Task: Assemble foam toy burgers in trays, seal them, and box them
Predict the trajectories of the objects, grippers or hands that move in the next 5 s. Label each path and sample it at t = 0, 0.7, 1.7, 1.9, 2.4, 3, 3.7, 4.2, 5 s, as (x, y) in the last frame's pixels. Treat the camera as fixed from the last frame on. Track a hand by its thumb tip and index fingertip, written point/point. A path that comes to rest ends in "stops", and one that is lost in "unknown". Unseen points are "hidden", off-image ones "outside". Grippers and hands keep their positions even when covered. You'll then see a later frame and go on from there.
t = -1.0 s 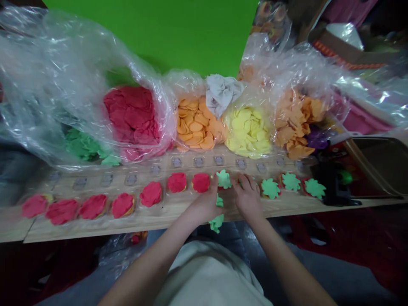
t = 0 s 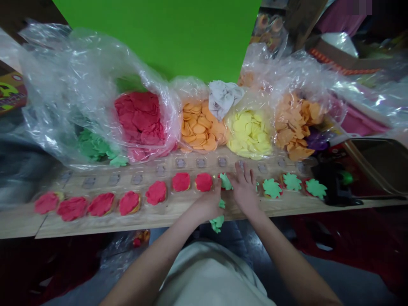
green foam lettuce piece: hidden hidden hidden hidden hidden hidden hidden (160, 204) (145, 197)
bunch of green foam lettuce: (217, 219) (183, 213) (188, 214) (178, 199) (152, 209) (161, 209) (176, 208) (163, 211) hidden
left hand: (226, 214)/(219, 178) (190, 203)/(189, 188) (194, 206)/(192, 187) (170, 192)/(173, 183) (152, 200)/(157, 192) (162, 202)/(162, 187) (175, 211)/(172, 186) (156, 205)/(162, 189) (145, 223)/(145, 200)
right hand: (235, 185)/(228, 175) (210, 178)/(211, 172) (214, 198)/(206, 186) (189, 197)/(187, 194) (177, 171)/(176, 168) (176, 175)/(176, 170) (195, 190)/(184, 180) (171, 204)/(169, 193) (154, 191)/(153, 187)

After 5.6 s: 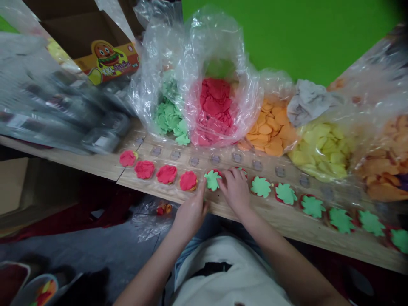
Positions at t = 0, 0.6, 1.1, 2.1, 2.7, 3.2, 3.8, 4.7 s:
green foam lettuce piece: hidden hidden (194, 207) (186, 172) (192, 179) (189, 185) stops
bunch of green foam lettuce: hidden hidden hidden hidden hidden hidden (168, 111) (163, 182)
left hand: (207, 204)/(204, 179) (208, 204)/(205, 179) (200, 205)/(194, 184) (163, 189)/(165, 183) (186, 204)/(187, 186) (194, 208)/(192, 187) (175, 117)/(168, 107) (153, 174)/(165, 164)
right hand: (220, 179)/(221, 174) (223, 177)/(223, 174) (227, 193)/(217, 180) (186, 182)/(184, 179) (203, 196)/(192, 182) (203, 186)/(196, 173) (233, 185)/(218, 180) (171, 168)/(168, 161)

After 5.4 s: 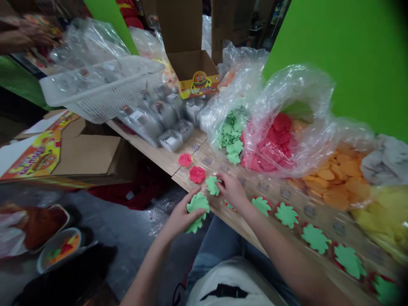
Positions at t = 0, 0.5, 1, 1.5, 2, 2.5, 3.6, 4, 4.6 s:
green foam lettuce piece: (213, 184) (217, 183) (215, 181) (216, 180) (216, 178) stops
green foam lettuce piece: hidden hidden hidden (201, 190) (190, 177) (195, 172) (193, 170) (190, 173) (190, 173)
bunch of green foam lettuce: (198, 211) (203, 205) (206, 210) (195, 201) (175, 192) (183, 200) (178, 213) (177, 213) (171, 187)
left hand: (204, 209)/(200, 188) (209, 210)/(211, 179) (205, 214)/(213, 186) (202, 195)/(201, 178) (177, 180)/(177, 179) (190, 190)/(189, 170) (185, 200)/(193, 176) (184, 198)/(190, 175) (173, 169)/(177, 170)
right hand: (216, 183)/(214, 179) (228, 196)/(221, 184) (228, 186)/(220, 175) (205, 185)/(202, 180) (196, 173)/(195, 173) (205, 168)/(203, 166) (203, 188)/(197, 178) (209, 181)/(202, 170) (190, 167)/(190, 171)

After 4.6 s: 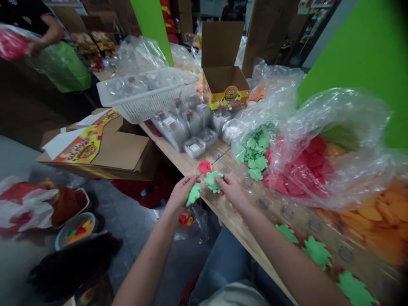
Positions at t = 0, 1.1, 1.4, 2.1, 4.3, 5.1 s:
green foam lettuce piece: (214, 180) (204, 166) (204, 165) (202, 168) hidden hidden
left hand: (198, 178)/(200, 179) (193, 178)/(200, 163) (189, 183)/(198, 167) (193, 179)/(199, 164) outside outside
right hand: (214, 179)/(214, 182) (214, 172)/(211, 164) (210, 179)/(206, 171) (213, 170)/(208, 162) outside outside

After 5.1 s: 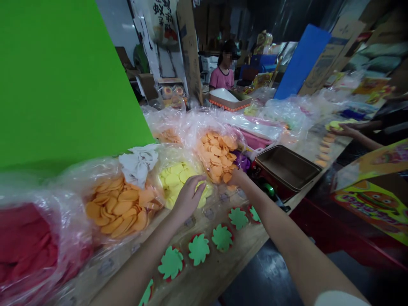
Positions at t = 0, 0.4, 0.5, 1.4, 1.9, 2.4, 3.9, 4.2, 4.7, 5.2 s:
bunch of orange foam discs: (228, 176) (230, 175) (231, 175) (228, 266) (203, 260) (239, 261) (219, 254) (223, 261) (235, 250) (233, 245)
orange foam disc: hidden hidden hidden (235, 231) (241, 228) (263, 212) (258, 207) stops
orange foam disc: hidden hidden hidden hidden hidden hidden (250, 215) (238, 216) stops
left hand: (204, 185)/(207, 179) (207, 194)/(211, 191) (208, 195)/(211, 193) (228, 247)/(232, 250) (203, 247)/(208, 248) (246, 248)/(243, 246) (220, 232)/(225, 234) (236, 244)/(233, 225) (243, 246)/(233, 217) (245, 238)/(238, 221)

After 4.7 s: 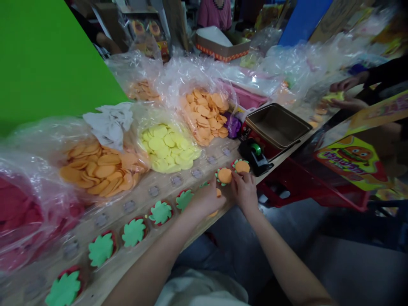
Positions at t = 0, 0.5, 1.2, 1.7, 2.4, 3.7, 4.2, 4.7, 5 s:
bunch of orange foam discs: (217, 201) (215, 197) (182, 220) (200, 231) (174, 236) hidden hidden hidden hidden
orange foam disc: hidden hidden (213, 180) (209, 191) stops
orange foam disc: hidden hidden hidden hidden (181, 221) (184, 199) stops
orange foam disc: hidden hidden hidden hidden hidden hidden (153, 239) (156, 206) (153, 215)
left hand: (223, 197)/(217, 175) (226, 190)/(221, 178) (191, 208)/(195, 201) (204, 222)/(202, 195) (173, 223)/(173, 209) (180, 230)/(188, 208) (155, 218)/(161, 208) (128, 232)/(130, 218) (148, 243)/(150, 222)
right hand: (235, 179)/(232, 171) (237, 190)/(231, 175) (214, 183)/(212, 180) (220, 206)/(214, 193) (183, 219)/(183, 218) (190, 199)/(188, 197) (197, 217)/(185, 205) (163, 215)/(161, 210) (172, 227)/(159, 221)

